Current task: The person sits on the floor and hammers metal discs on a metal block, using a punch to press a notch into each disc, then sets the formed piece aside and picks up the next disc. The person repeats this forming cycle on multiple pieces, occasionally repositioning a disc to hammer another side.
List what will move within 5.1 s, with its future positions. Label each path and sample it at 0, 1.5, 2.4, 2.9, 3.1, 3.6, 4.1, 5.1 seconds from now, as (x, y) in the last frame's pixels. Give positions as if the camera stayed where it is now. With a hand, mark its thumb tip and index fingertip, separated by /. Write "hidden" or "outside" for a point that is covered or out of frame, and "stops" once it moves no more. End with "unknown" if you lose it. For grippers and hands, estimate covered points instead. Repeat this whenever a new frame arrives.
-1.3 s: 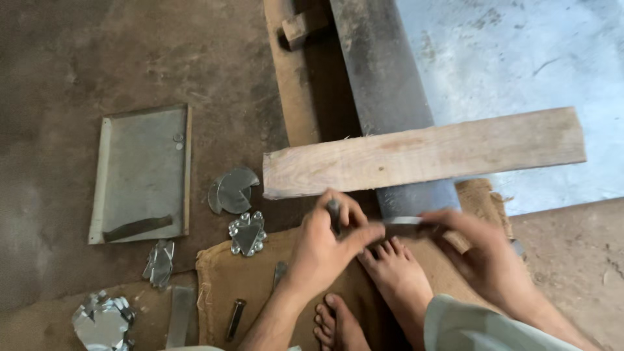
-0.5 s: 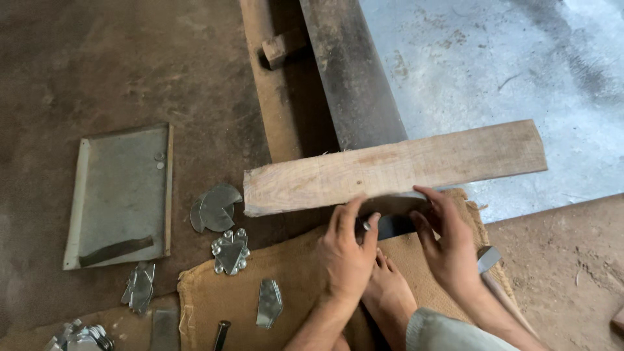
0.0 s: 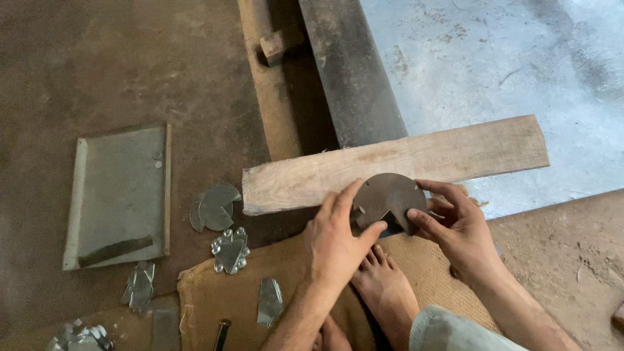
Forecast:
wooden-handled hammer: hidden (499, 173) (418, 204) (425, 188) (495, 240) (532, 305) stops
dark steel punch: (357, 214) (418, 165) (375, 157) (384, 164) (345, 142) (325, 212) (272, 271) (136, 325)
small ball bearing ring: (459, 274) (459, 274) (459, 274) (459, 274) (459, 274) (467, 275) (396, 222) (394, 219)
dark brown notched template disc: (390, 200) (410, 200) (384, 197) (395, 196) (393, 196) (369, 209) (315, 252) (166, 330)
stack of shiny notched discs: hidden hidden hidden hidden hidden (383, 231) (347, 272) (428, 261)
left hand: (381, 221)/(350, 177) (427, 172)/(428, 156) (383, 169)/(383, 153) (389, 171)/(387, 154) (377, 154)/(365, 150) (367, 228)/(332, 213) (315, 266)/(282, 264) (160, 321)/(145, 321)
right hand: (414, 213)/(415, 184) (488, 226)/(490, 174) (432, 234)/(436, 199) (458, 215)/(459, 166) (513, 268)/(511, 229) (466, 296)/(464, 269) (395, 234)/(399, 200) (371, 283)/(353, 257)

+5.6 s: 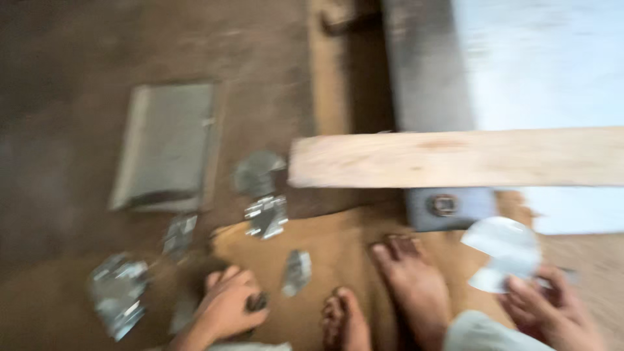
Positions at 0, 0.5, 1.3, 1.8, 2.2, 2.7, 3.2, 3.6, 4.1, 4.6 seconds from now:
dark steel punch: (255, 303) (319, 191) (394, 196) (425, 207) (429, 209) (439, 234) (385, 219) (382, 193) (378, 195) (386, 195)
stack of shiny notched discs: (505, 252) (529, 149) (483, 189) (494, 227) (498, 236) (507, 202) (478, 190) (459, 176) (456, 179) (456, 181)
left hand: (259, 316)/(252, 305) (340, 173)/(342, 189) (436, 198)/(426, 197) (481, 222)/(475, 188) (484, 227)/(482, 197) (474, 218)/(454, 210) (430, 207)/(422, 201) (415, 184)/(402, 187) (413, 189)/(401, 193) (414, 188)/(395, 189)
right hand: (511, 268)/(518, 251) (535, 179)/(548, 173) (481, 220)/(496, 157) (462, 254)/(459, 191) (466, 258)/(458, 195) (464, 230)/(495, 173) (486, 210)/(489, 203) (461, 191)/(477, 191) (460, 196)/(474, 195) (459, 200)/(474, 199)

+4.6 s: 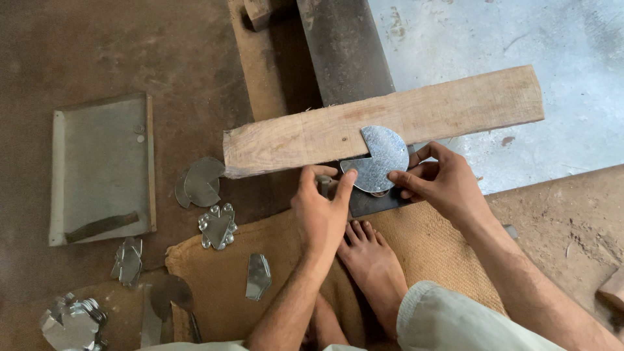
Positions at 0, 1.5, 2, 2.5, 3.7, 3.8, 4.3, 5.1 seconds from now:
wooden-handled hammer: (511, 232) outside outside (467, 199) (433, 210) (424, 212) (470, 180) (517, 224)
dark steel punch: (326, 183) (382, 162) (375, 159) (389, 171) (350, 149) (351, 149) (378, 163) (380, 166)
left hand: (350, 172)/(334, 177) (390, 176)/(388, 160) (390, 174)/(384, 159) (391, 179)/(386, 161) (355, 153)/(354, 140) (358, 154)/(358, 142) (386, 175)/(383, 159) (389, 180)/(386, 162)
right hand: (395, 177)/(410, 174) (402, 166)/(408, 162) (555, 262)/(553, 282) (500, 256)/(499, 261) (482, 270)/(478, 276) (493, 270)/(489, 277) (521, 257)/(523, 271) (518, 278)/(520, 289)

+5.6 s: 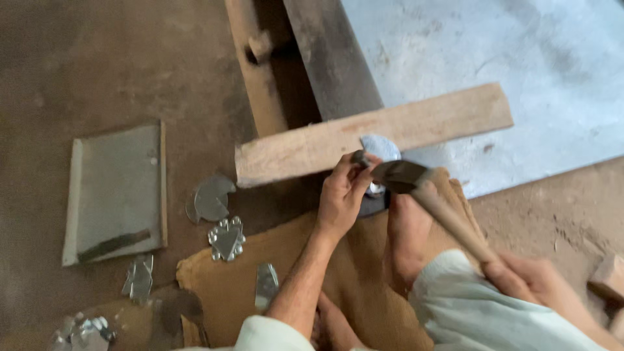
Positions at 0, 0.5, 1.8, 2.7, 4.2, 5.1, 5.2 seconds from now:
wooden-handled hammer: (439, 210) (491, 242) (469, 241) (469, 241) (573, 137) (437, 196) (436, 213)
dark steel punch: (362, 161) (311, 180) (326, 190) (369, 166) (367, 164) (357, 154) (348, 155)
stack of shiny notched discs: (379, 153) (379, 153) (365, 162) stops
left hand: (372, 171)/(370, 158) (330, 166)/(334, 176) (351, 177)/(337, 184) (378, 177)/(377, 164) (381, 174)/(377, 161) (368, 164)/(367, 155) (352, 156)/(355, 147)
right hand: (489, 267)/(483, 271) (401, 183)/(401, 176) (386, 178)/(401, 180) (425, 173)/(426, 173) (507, 227)/(496, 229) (464, 238)/(476, 252) (456, 245)/(465, 251)

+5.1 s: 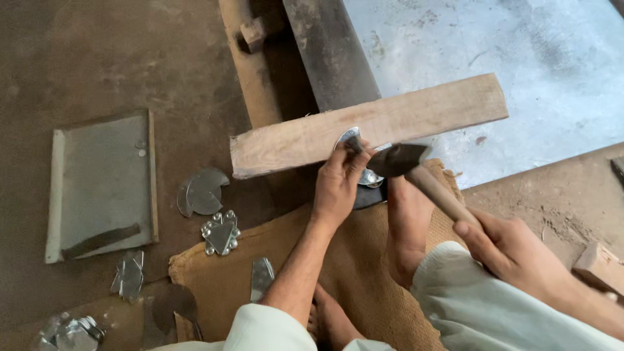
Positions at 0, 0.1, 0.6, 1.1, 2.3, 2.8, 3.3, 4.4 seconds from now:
wooden-handled hammer: (432, 188) (430, 205) (458, 180) (423, 200) (449, 234) stops
dark steel punch: (355, 145) (346, 146) (361, 153) (349, 148) (340, 194) (291, 232) (263, 226) (129, 194)
stack of shiny notched discs: (362, 159) (362, 159) (362, 159) (362, 159) (363, 151) (310, 234) (301, 240) (301, 240)
stack of shiny notched discs: (206, 190) (206, 190) (206, 190) (206, 190) (206, 190) (206, 190) (206, 190) (169, 182)
left hand: (366, 156)/(364, 147) (351, 148)/(353, 139) (370, 162)/(368, 149) (355, 153)/(355, 140) (343, 165)/(342, 162) (305, 241)/(288, 226) (285, 236)/(265, 224) (150, 179)/(142, 189)
right hand: (459, 228)/(469, 242) (451, 235)/(459, 241) (470, 231)/(472, 246) (447, 237)/(453, 242) (407, 179)/(402, 189) (306, 275)/(288, 291) (304, 272)/(290, 285) (282, 267)/(284, 262)

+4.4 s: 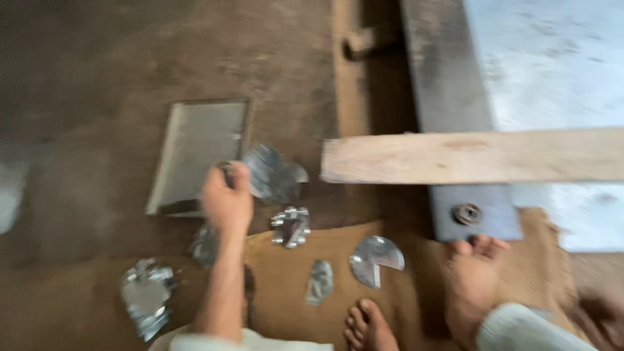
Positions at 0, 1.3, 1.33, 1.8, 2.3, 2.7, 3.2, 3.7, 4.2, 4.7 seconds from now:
wooden-handled hammer: (595, 314) (595, 314) (595, 314) (595, 314) (595, 314) (595, 314) (595, 314) (595, 314) outside outside
dark steel punch: (227, 174) (431, 207) (438, 210) (426, 204) (419, 199) (419, 205) (420, 206) (477, 182) (478, 182) (482, 195)
stack of shiny notched discs: (264, 172) (477, 192) (482, 183) (487, 176) (481, 190) (478, 192) (479, 193) (482, 188) (501, 187) (501, 187)
left hand: (247, 164)/(238, 171) (462, 205)/(433, 190) (467, 212)/(439, 192) (461, 198)/(453, 205) (451, 198)/(430, 198) (450, 205)/(427, 202) (451, 206)/(428, 201) (491, 199)/(490, 185) (493, 197)/(483, 185) (493, 209)/(487, 190)
right hand: (347, 278)/(346, 272) (524, 213)/(501, 178) (527, 207)/(511, 174) (501, 202)/(512, 190) (491, 201)/(496, 207) (490, 201)/(496, 204) (490, 203)/(499, 206) (491, 206)/(498, 208) (513, 219)/(534, 218) (496, 207)/(498, 205)

